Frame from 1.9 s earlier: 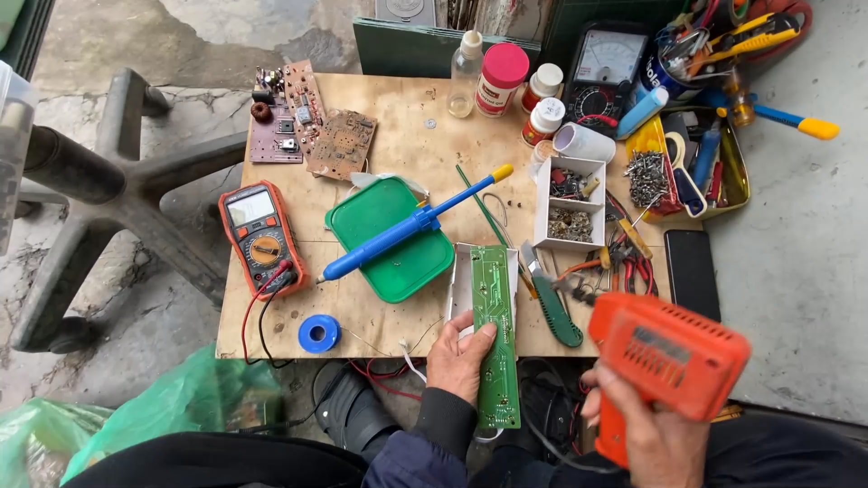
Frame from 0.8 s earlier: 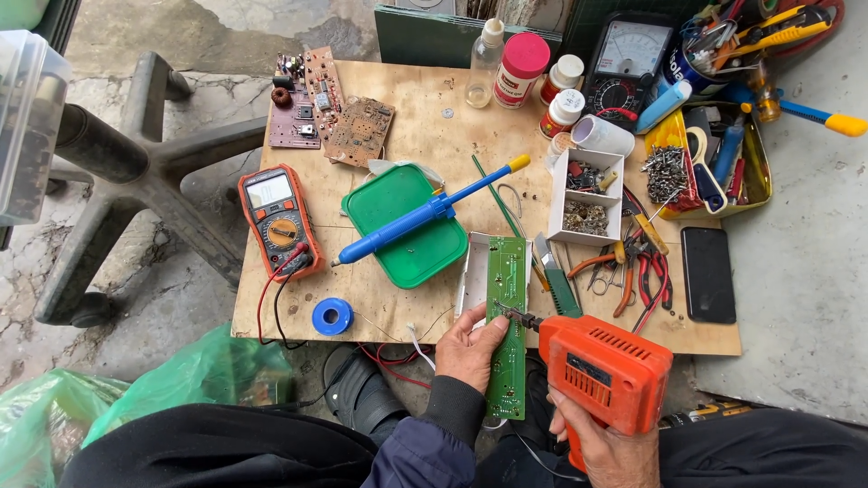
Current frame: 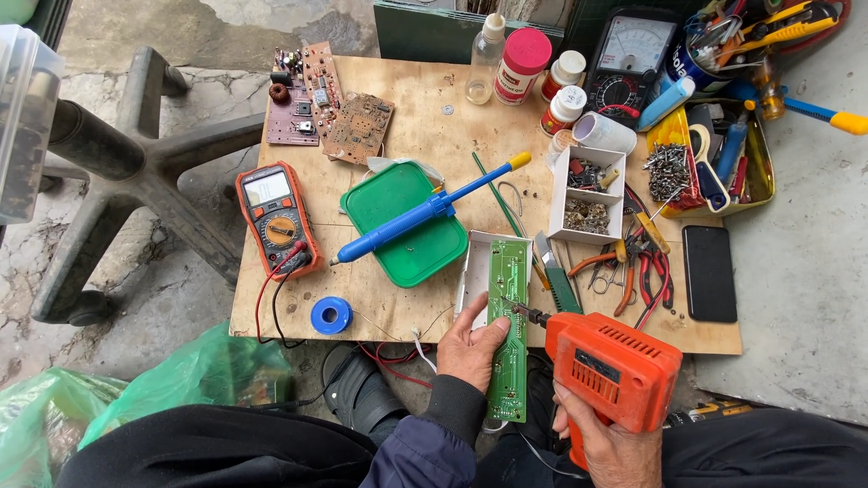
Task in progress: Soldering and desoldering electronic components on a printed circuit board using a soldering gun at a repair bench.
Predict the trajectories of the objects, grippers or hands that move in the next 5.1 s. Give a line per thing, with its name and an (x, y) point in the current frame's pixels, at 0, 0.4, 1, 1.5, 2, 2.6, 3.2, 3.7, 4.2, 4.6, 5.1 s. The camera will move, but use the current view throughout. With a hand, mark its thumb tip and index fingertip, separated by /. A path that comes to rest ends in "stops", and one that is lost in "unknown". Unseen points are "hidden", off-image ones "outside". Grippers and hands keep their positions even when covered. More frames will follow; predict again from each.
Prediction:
left hand: (505, 323)/(486, 295) (508, 323)/(493, 300) (508, 321)/(494, 298) (510, 320)/(497, 301) (508, 320)/(493, 305) (514, 323)/(501, 310) (511, 321)/(498, 295) (512, 320)/(491, 307) (516, 318)/(497, 300) stops
right hand: (560, 384)/(561, 385) (558, 386)/(560, 374) (556, 387)/(558, 378) (558, 386)/(567, 361) (557, 388)/(566, 366) (558, 387)/(561, 386) (567, 384)/(562, 387) (565, 389)/(566, 375) (559, 388)/(562, 370) (558, 389)/(568, 363) (558, 389)/(567, 359)

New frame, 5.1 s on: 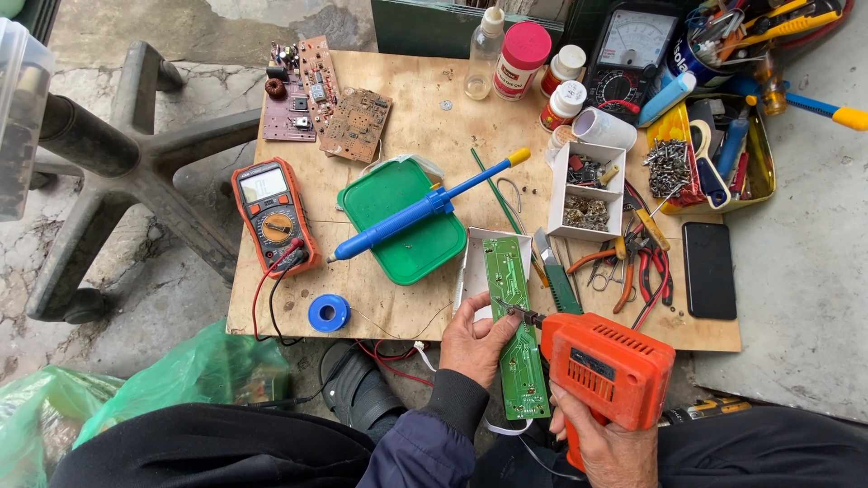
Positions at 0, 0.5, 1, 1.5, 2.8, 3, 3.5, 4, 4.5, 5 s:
long green circuit board: (517, 328) (516, 327) (506, 315) (497, 317) (505, 323) (505, 323) (505, 324) (507, 325) (495, 326) (498, 326)
orange soldering gun: (605, 373) (608, 372) (621, 372) (629, 371) (610, 371) (610, 370) (609, 370) (610, 369) (685, 268) (679, 243)
left hand: (517, 317)/(499, 298) (515, 316)/(496, 307) (509, 310)/(493, 292) (505, 307)/(495, 294) (517, 314)/(506, 296) (516, 315)/(504, 299) (517, 313)/(504, 300) (517, 314)/(503, 299) (506, 309)/(488, 295) (504, 305)/(484, 294)
right hand: (557, 387)/(566, 357) (560, 386)/(562, 374) (572, 382)/(571, 376) (578, 378)/(577, 372) (559, 384)/(586, 342) (559, 384)/(584, 340) (558, 384)/(561, 375) (558, 382)/(562, 371) (638, 272)/(623, 292) (634, 246)/(626, 261)

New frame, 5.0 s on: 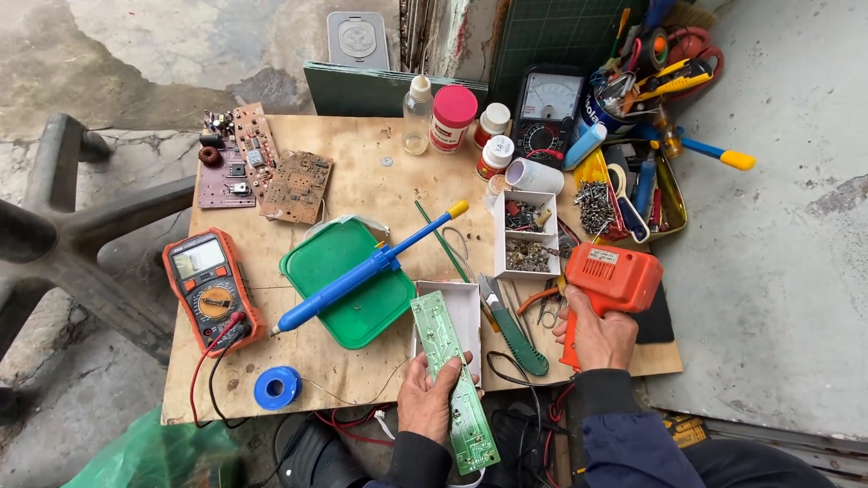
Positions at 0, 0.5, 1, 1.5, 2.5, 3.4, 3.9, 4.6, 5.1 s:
orange soldering gun: (609, 283) (590, 385) (560, 409) (554, 409) (554, 409) (552, 410) (562, 405) (556, 409) (557, 410)
left hand: (456, 360)/(438, 348) (464, 363)/(451, 345) stops
right hand: (571, 290)/(566, 303) (543, 396)/(535, 411) (518, 427)/(519, 412) (512, 428)/(512, 420) (511, 427)/(512, 418) (509, 436)/(519, 411) (518, 422)/(525, 400) (511, 429)/(525, 394) (513, 427)/(520, 409)

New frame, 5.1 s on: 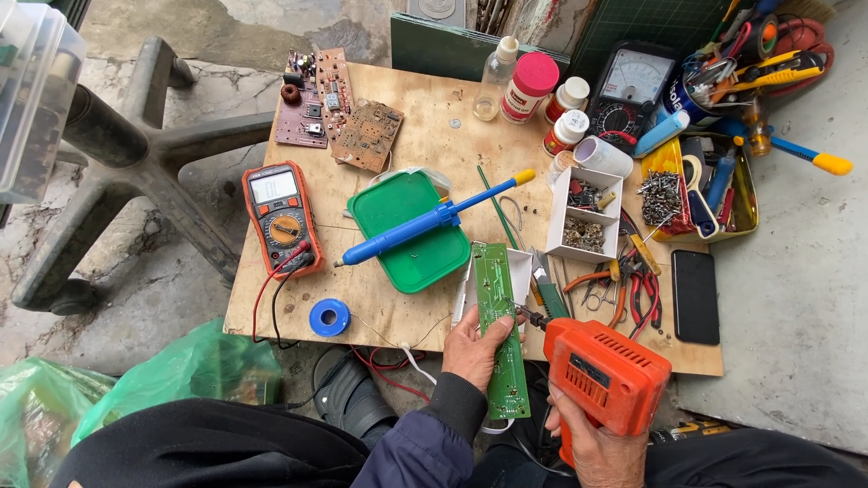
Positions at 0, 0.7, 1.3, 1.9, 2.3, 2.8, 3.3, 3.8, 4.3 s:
long green circuit board: (502, 329) (503, 331) (503, 331) (499, 325) (499, 318) (498, 319) (496, 318) (490, 319) (487, 320)
orange soldering gun: (604, 378) (601, 376) (602, 374) (624, 378) (621, 380) (626, 380) (640, 378) stops
left hand: (509, 318)/(506, 306) (511, 320)/(506, 307) (510, 318)/(507, 306) (512, 320)/(506, 306) (512, 320)/(513, 310) (510, 318)/(511, 308) (494, 298)/(513, 309) (486, 298)/(514, 310) (480, 298)/(517, 313)
right hand: (557, 387)/(565, 373) (554, 386)/(557, 383) (556, 386)/(560, 379) (574, 383)/(575, 374) (571, 385)/(576, 373) (576, 381)/(570, 386) (588, 376)/(578, 383) stops

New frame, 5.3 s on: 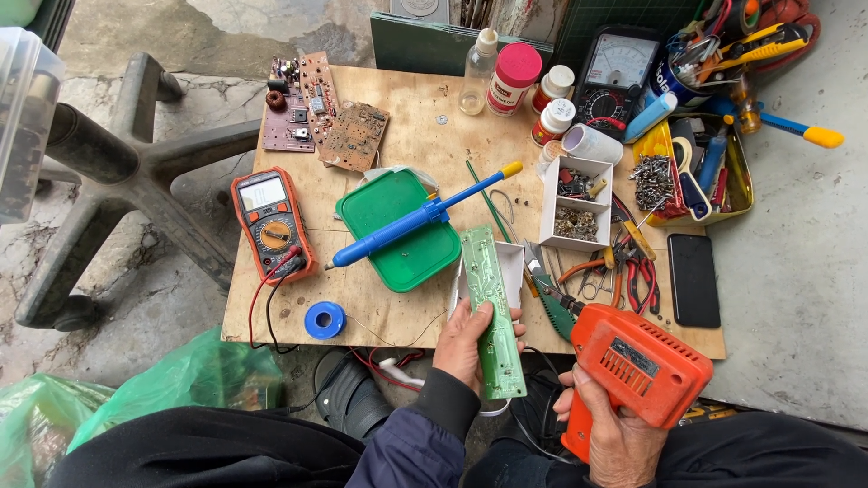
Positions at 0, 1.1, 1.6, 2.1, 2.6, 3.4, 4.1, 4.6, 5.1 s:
orange soldering gun: (635, 366) (587, 368) (588, 368) (588, 367) (588, 366) (669, 268) (597, 368) stops
left hand: (490, 307)/(492, 297) (503, 320)/(490, 292) (505, 321)/(491, 293) (505, 321)/(491, 296) (505, 319)/(492, 301) stops
right hand: (583, 367)/(575, 377) (543, 383)/(548, 373) (543, 383)/(545, 374) (542, 382)/(543, 380) (543, 381)/(544, 373) (624, 272)/(612, 285) (554, 395)/(552, 393) (550, 380)/(555, 373) (549, 380)/(552, 377)

